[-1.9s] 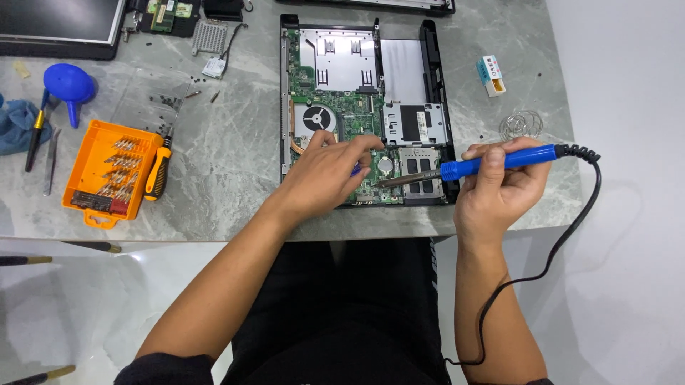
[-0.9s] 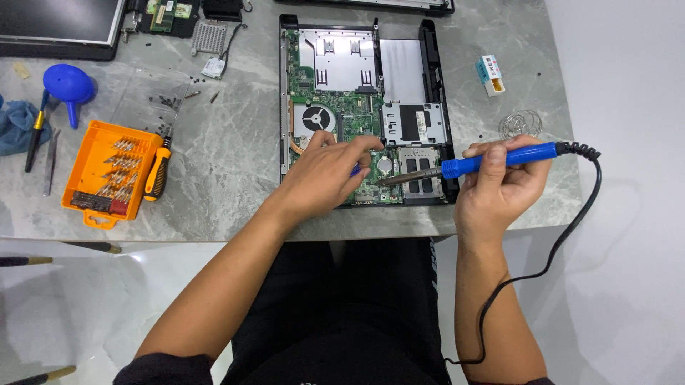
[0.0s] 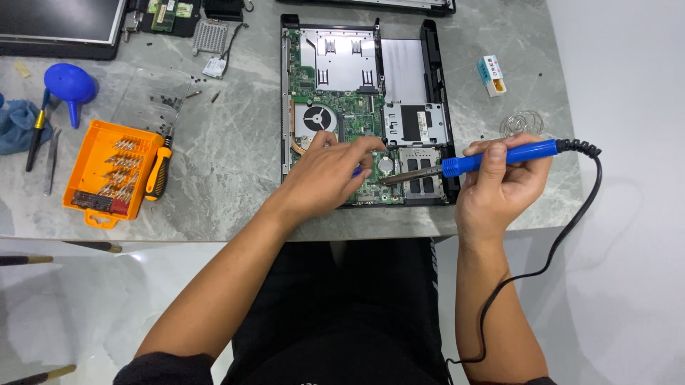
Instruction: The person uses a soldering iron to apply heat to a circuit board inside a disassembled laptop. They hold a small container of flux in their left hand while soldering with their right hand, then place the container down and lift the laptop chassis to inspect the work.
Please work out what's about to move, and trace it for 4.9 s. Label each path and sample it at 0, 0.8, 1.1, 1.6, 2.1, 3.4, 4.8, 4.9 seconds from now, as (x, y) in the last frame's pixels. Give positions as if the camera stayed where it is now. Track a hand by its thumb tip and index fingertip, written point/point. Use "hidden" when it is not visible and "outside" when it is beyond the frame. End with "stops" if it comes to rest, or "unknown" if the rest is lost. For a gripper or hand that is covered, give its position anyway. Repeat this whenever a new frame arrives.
blue-handled soldering iron: (469, 163) (469, 164) (470, 165) (469, 165) (470, 164) (470, 164) (622, 130) (623, 120)
right hand: (501, 141)/(507, 147) (501, 141)/(508, 147) (502, 142)/(508, 148) (500, 142)/(507, 147) (500, 142)/(507, 147) (502, 142)/(508, 148) outside/(682, 140) (679, 121)/(679, 125)

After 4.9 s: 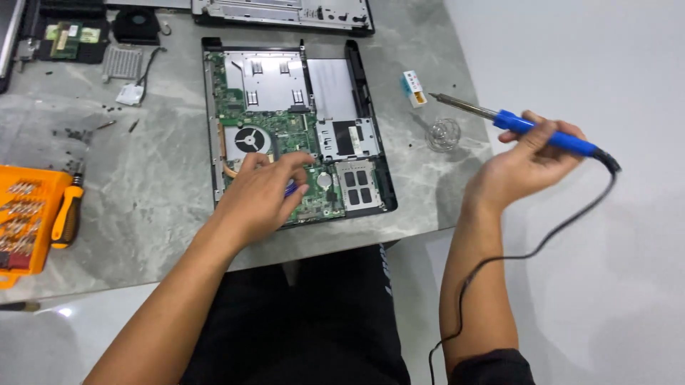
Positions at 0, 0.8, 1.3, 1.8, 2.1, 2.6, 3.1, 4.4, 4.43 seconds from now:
blue-handled soldering iron: (516, 124) (472, 96) (470, 95) (471, 95) (473, 95) (495, 106) (441, 188) (401, 187) (400, 187)
right hand: (555, 122)/(556, 125) (489, 83)/(497, 88) (485, 81)/(494, 86) (485, 82)/(494, 87) (485, 81)/(495, 85) (520, 94)/(531, 101) (478, 174)/(482, 179) (428, 171)/(434, 172) (427, 171)/(433, 172)

